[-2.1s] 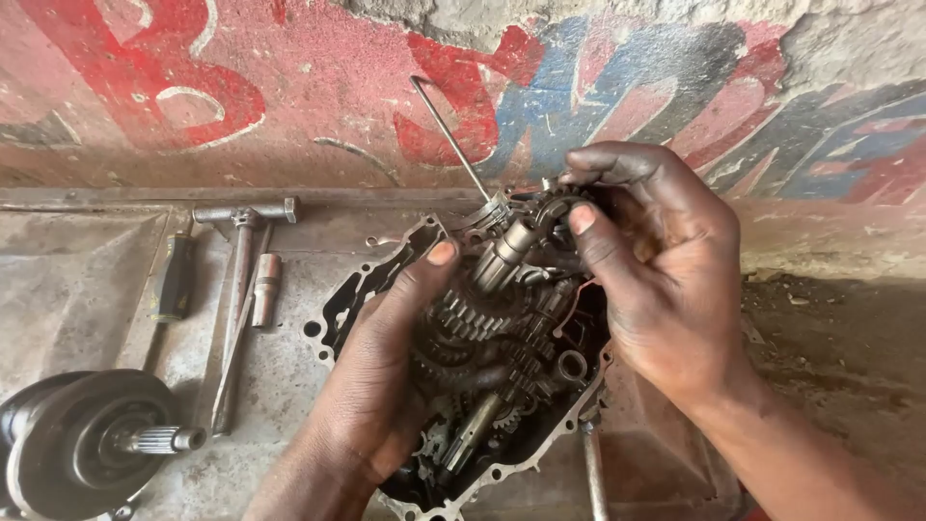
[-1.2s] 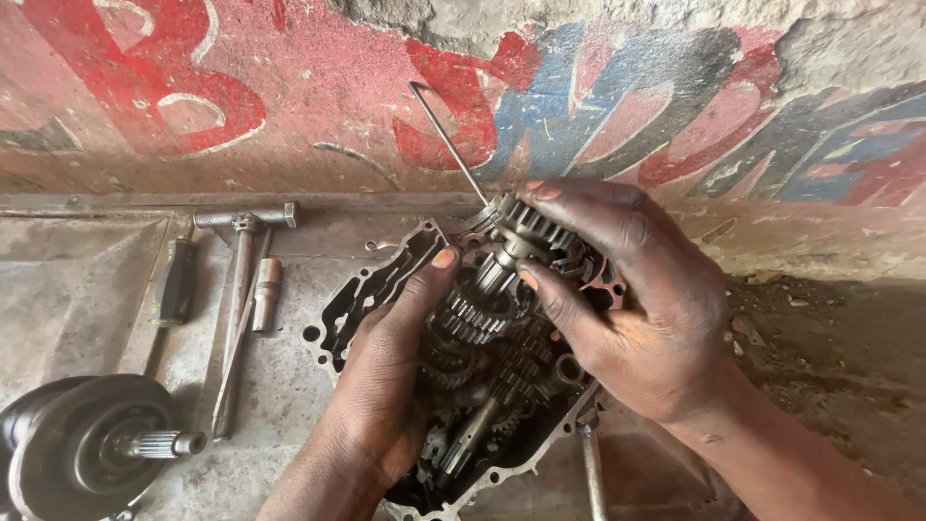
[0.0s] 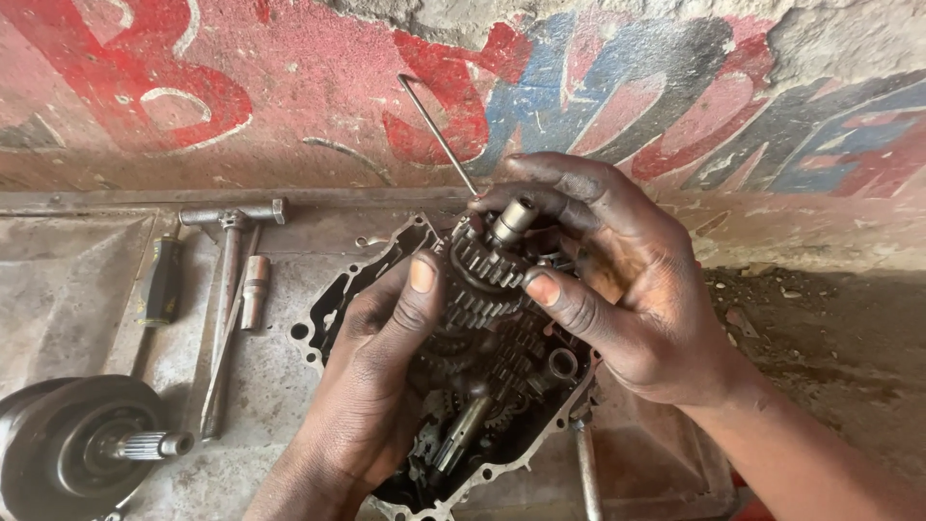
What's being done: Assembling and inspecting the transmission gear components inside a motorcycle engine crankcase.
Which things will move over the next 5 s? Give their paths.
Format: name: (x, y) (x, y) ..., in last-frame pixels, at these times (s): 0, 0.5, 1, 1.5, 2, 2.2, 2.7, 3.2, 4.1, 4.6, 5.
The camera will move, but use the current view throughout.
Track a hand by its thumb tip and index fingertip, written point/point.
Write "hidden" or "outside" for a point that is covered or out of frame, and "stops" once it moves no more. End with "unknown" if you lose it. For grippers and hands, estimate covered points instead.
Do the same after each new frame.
thick transmission shaft with stacked gears: (470, 307) (461, 325) (432, 299) (435, 294) (406, 279) (395, 273) (372, 261) (408, 278) (402, 267) stops
small thick collared gear: (491, 259) (480, 279) (447, 248) (450, 243) (413, 224) (399, 214) (372, 200) (417, 222) (409, 210) stops
slender splined shaft with small gears: (501, 382) (501, 382) (488, 378) (498, 378) (489, 366) (486, 359) (458, 335) (455, 320) (462, 317) (467, 316) (474, 307)
left hand: (428, 264)/(490, 264) (450, 276)/(476, 308) (412, 255)/(457, 273) (412, 251)/(462, 267) (367, 239)/(438, 233) (351, 226)/(432, 221) (321, 212)/(404, 212) (378, 234)/(435, 246) (368, 218)/(424, 222) (365, 221)/(425, 223) (366, 222)/(421, 240)
right hand: (536, 279)/(512, 168) (517, 304)/(503, 191) (489, 383)/(497, 344) (535, 394)/(478, 354) (539, 381)/(483, 333) (533, 372)/(477, 326) (487, 354)/(455, 307) (470, 369)/(458, 299) (494, 418)/(465, 376) (499, 415)/(480, 367) (493, 371)/(498, 344)

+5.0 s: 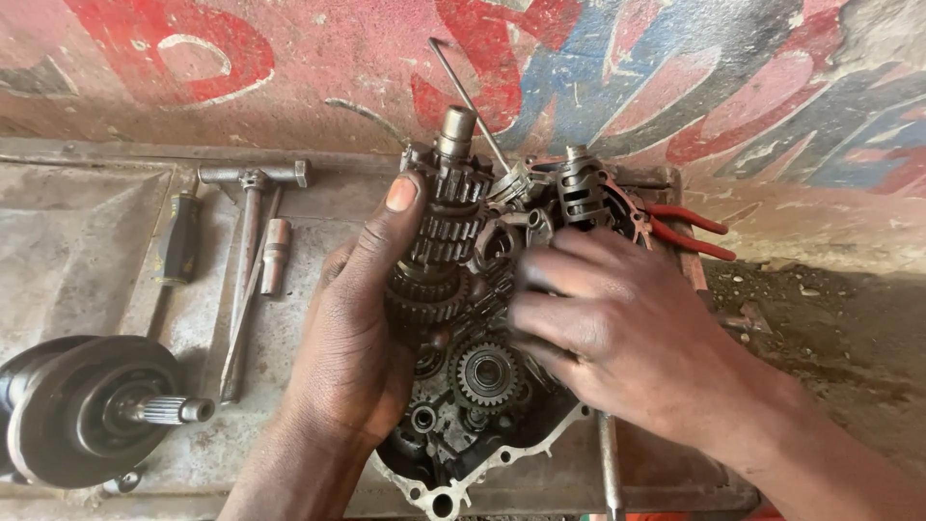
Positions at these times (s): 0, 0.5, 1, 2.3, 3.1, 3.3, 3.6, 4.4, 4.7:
thick transmission shaft with stacked gears: (438, 240) (446, 244) (454, 249) (454, 250) (452, 248) (455, 249) (453, 251) (457, 259) (466, 265)
small thick collared gear: (449, 178) (456, 182) (467, 190) (468, 188) (464, 187) (467, 189) (466, 190) (471, 201) (482, 213)
flat spur gear with centre bore: (488, 373) (488, 373) (488, 373) (488, 373) (465, 370) stops
small steel washer: hidden hidden hidden hidden hidden hidden hidden (503, 337) (578, 216)
left hand: (408, 189)/(463, 212) (414, 190)/(466, 193) (426, 197)/(471, 212) (424, 194)/(479, 204) (418, 195)/(477, 210) (422, 197)/(477, 214) (426, 197)/(479, 212) (432, 208)/(484, 213) (447, 219)/(490, 222)
right hand: (522, 355)/(531, 327) (561, 417)/(565, 438) (572, 409)/(578, 418) (554, 408)/(590, 417) (502, 409)/(503, 377) (511, 390)/(516, 377) (494, 373)/(500, 379) (515, 359)/(526, 363) (580, 225)/(590, 236)

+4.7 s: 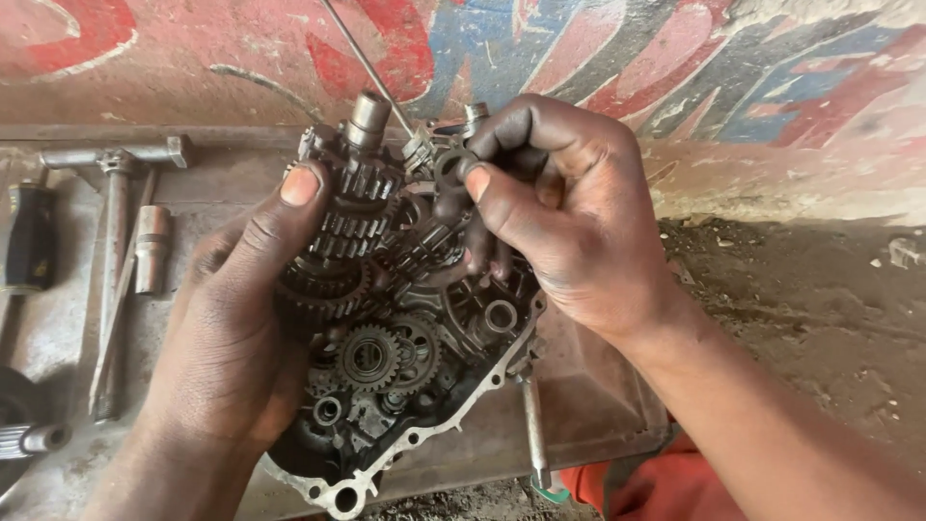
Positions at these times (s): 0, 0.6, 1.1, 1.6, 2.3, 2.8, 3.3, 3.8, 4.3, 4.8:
thick transmission shaft with stacked gears: (344, 234) (356, 232) (357, 230) (355, 226) (361, 231) (357, 233) (361, 237) (371, 240) (377, 247) (367, 237)
small thick collared gear: (356, 174) (395, 225) (403, 216) (403, 214) (412, 217) (409, 225) (413, 223) (424, 229) (431, 236) (423, 224)
small steel washer: (456, 169) (468, 190) (476, 188) (465, 180) (455, 191) (446, 194) (451, 197) (463, 210) (466, 224) (455, 211)
left hand: (308, 181)/(372, 185) (372, 235)/(407, 231) (395, 248)/(412, 241) (396, 242)/(410, 242) (405, 246)/(415, 247) (411, 257)/(418, 236) (414, 258)/(420, 239) (426, 265)/(428, 233) (434, 271)/(433, 224) (422, 263)/(429, 229)
right hand: (458, 179)/(471, 191) (479, 166)/(461, 156) (479, 161)/(447, 161) (481, 166)/(487, 149) (470, 172)/(451, 181) (466, 212)/(445, 183) (479, 222)/(463, 176) (487, 238)/(492, 200) (479, 255)/(457, 221) (479, 256)/(455, 202)

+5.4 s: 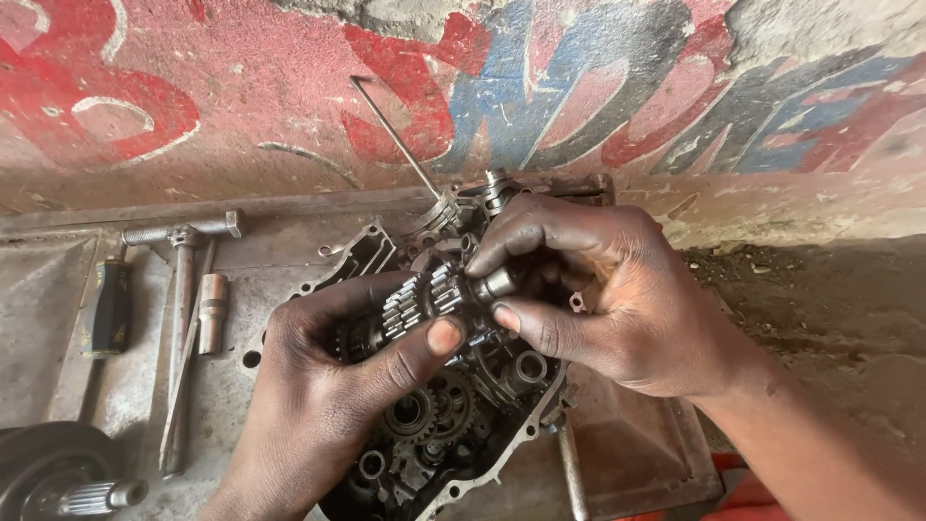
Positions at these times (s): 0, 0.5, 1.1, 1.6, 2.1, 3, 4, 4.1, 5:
thick transmission shaft with stacked gears: (402, 307) (405, 307) (405, 310) (398, 305) (393, 304) (402, 337) (406, 334) stops
small thick collared gear: (450, 294) (452, 293) (479, 302) (476, 290) (473, 290) (438, 297) stops
small steel washer: (476, 289) (476, 287) hidden hidden hidden (466, 277) (466, 273) (465, 271) (455, 272)
left hand: (455, 330)/(461, 289) (455, 327)/(458, 295) (452, 325)/(452, 291) (439, 319)/(445, 303) (432, 312)/(441, 303) (378, 289)/(426, 290) (386, 286)/(417, 293) (386, 287)/(419, 289) (384, 285)/(414, 282)
right hand: (493, 311)/(472, 279) (483, 367)/(457, 208) (499, 344)/(459, 263) (501, 331)/(465, 243) (513, 293)/(498, 262) (471, 305)/(440, 260) (468, 298)/(465, 266) (461, 293)/(465, 263) (474, 287)/(446, 261)

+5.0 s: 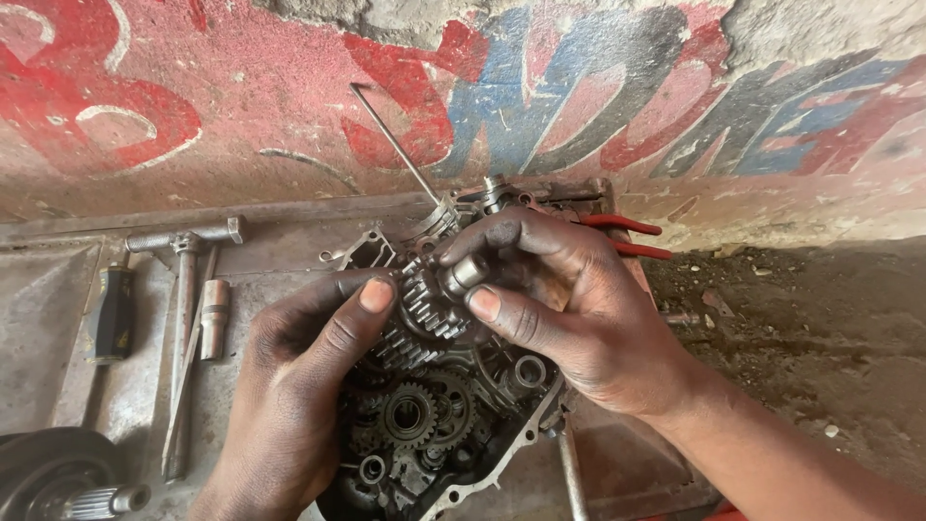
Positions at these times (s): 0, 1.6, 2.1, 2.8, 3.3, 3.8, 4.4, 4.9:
thick transmission shaft with stacked gears: (407, 336) (387, 302) stops
small thick collared gear: (435, 297) (428, 284) stops
small steel washer: (454, 279) (480, 264) hidden hidden hidden hidden hidden hidden
left hand: (385, 291)/(415, 288) (432, 326)/(433, 276) stops
right hand: (473, 294)/(446, 268) (485, 286)/(493, 305) unknown

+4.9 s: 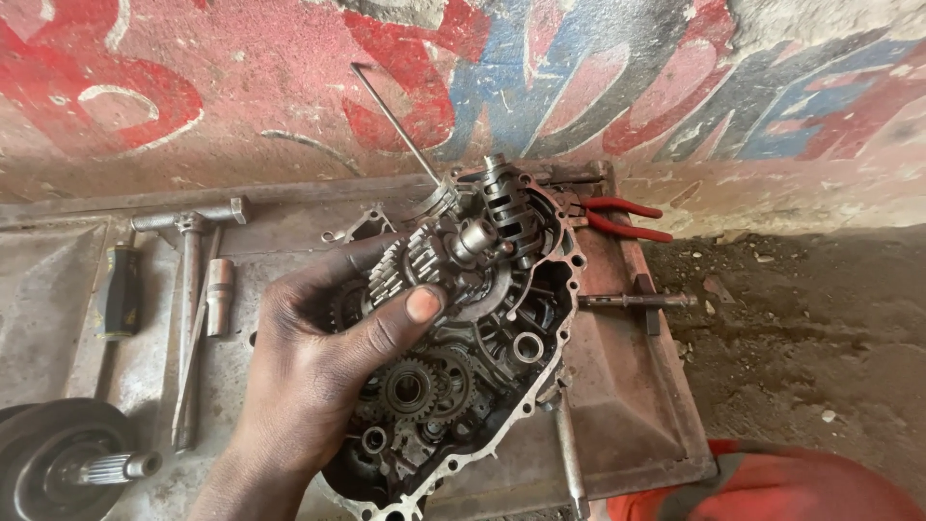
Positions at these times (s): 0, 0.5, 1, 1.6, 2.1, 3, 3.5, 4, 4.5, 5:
thick transmission shaft with stacked gears: (389, 275) (393, 277) (390, 272) (352, 271) (350, 276) (325, 262) (345, 270) stops
small thick collared gear: (430, 258) (436, 260) (433, 257) (359, 216) (379, 220) (328, 198) (352, 210) stops
flat spur gear with centre bore: (408, 388) (408, 388) (408, 388) (404, 387) (406, 389) (430, 260) (433, 266) (424, 268) (407, 275) (407, 275)
left hand: (432, 296)/(433, 244) (441, 304)/(434, 250) (440, 297)/(428, 248) (337, 237)/(354, 230) (364, 247)/(378, 226) (299, 226)/(330, 229) (329, 233)/(351, 222) (339, 233)/(356, 222) (335, 231)/(350, 218) (340, 228)/(357, 219)
right hand: outside (521, 241)/(521, 187) (467, 258)/(453, 237) (435, 391)/(422, 400) (442, 397)/(435, 410) (474, 284)/(458, 270) (440, 328)/(428, 305) (413, 292)/(416, 274) (418, 381)/(427, 377) (439, 387)/(454, 404)

